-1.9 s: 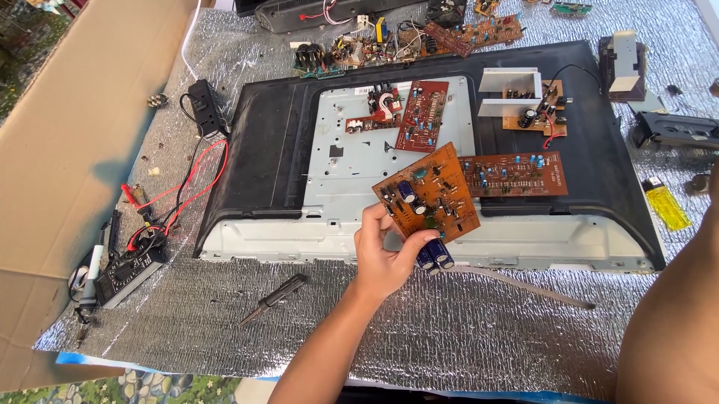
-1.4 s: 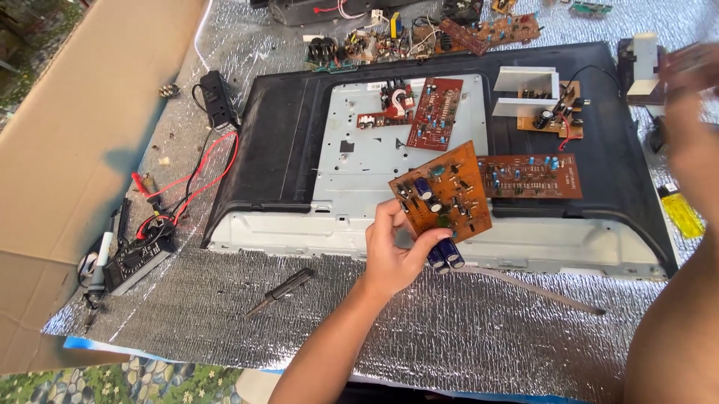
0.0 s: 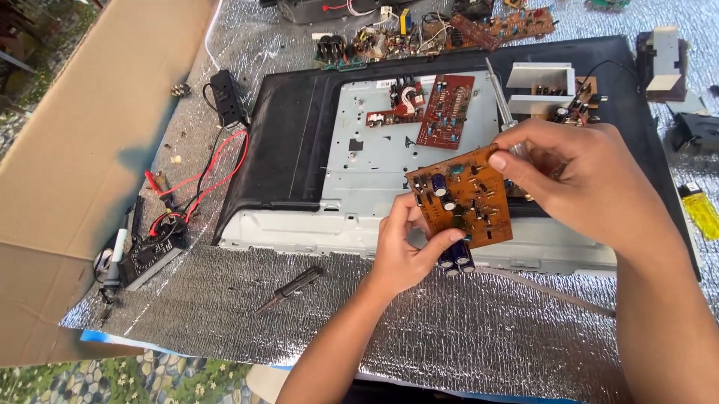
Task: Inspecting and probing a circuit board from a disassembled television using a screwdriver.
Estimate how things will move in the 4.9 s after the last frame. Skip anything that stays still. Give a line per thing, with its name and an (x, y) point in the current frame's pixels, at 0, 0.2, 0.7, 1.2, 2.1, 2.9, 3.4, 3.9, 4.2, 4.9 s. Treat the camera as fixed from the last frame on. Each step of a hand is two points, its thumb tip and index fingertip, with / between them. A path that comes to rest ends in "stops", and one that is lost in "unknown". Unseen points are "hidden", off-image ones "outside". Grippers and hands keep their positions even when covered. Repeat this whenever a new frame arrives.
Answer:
orange circuit board with purple capacitors: (463, 202) (460, 203) (420, 163) (440, 185) (446, 188) (444, 183) (445, 191) (468, 201) (453, 188) (453, 191)
clear-handled tester screwdriver: (506, 114) (502, 108) (518, 142) (499, 208) (502, 205) (495, 198) (496, 205) (493, 213) (510, 211) (507, 219)
left hand: (460, 235)/(434, 203) (457, 235)/(433, 200) (404, 194)/(401, 176) (410, 197)/(411, 185) (408, 196)/(412, 184) (403, 193)/(407, 175) (406, 193)/(409, 175) (426, 199)/(431, 184) (413, 192)/(417, 175) (410, 196)/(414, 178)
right hand: (501, 166)/(500, 155) (497, 165)/(498, 153) (517, 172)/(543, 113) (521, 216)/(519, 204) (518, 218)/(519, 200) (519, 217)/(515, 198) (517, 218)/(514, 196) (515, 227)/(517, 207) (537, 229)/(535, 209) (519, 236)/(518, 213)

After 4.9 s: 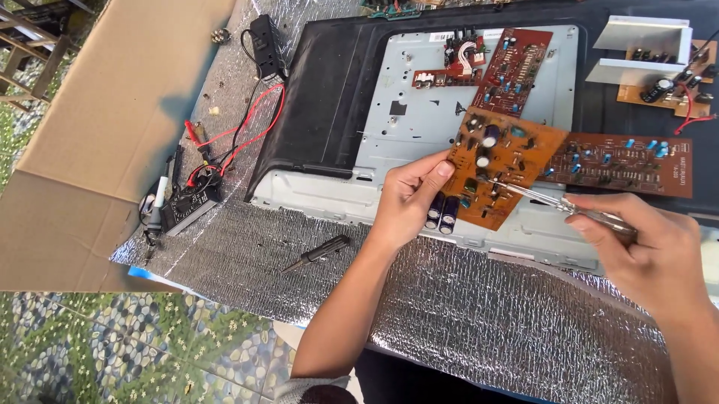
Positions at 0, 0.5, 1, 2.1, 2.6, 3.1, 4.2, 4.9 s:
clear-handled tester screwdriver: (562, 205) (553, 205) (548, 206) (557, 208) (553, 205) (568, 209) (558, 207) (646, 152)
right hand: (574, 226)/(578, 200) (569, 225)/(573, 205) (565, 225)/(569, 204) (566, 224)/(571, 202) (571, 220)/(576, 196) (586, 232)/(591, 203) (573, 231)/(577, 201) (673, 204)/(664, 179)

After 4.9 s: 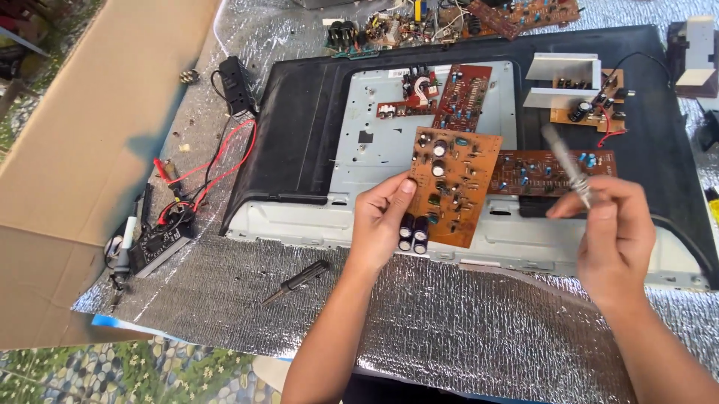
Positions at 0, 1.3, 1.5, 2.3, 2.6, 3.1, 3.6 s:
orange circuit board with purple capacitors: (452, 186) (509, 209) (509, 206) (513, 209) (511, 207) (508, 204) (504, 203)
left hand: (411, 188)/(419, 171) (462, 222)/(474, 213) (464, 220)/(476, 212) (466, 221)/(478, 213) (465, 220)/(478, 214) (466, 217)/(480, 210) (470, 215)/(474, 207)
right hand: (594, 207)/(585, 187) (501, 228)/(496, 206) (501, 231)/(497, 204) (505, 237)/(502, 204) (504, 239)/(501, 207) (503, 234)/(499, 207) (501, 228)/(505, 203)

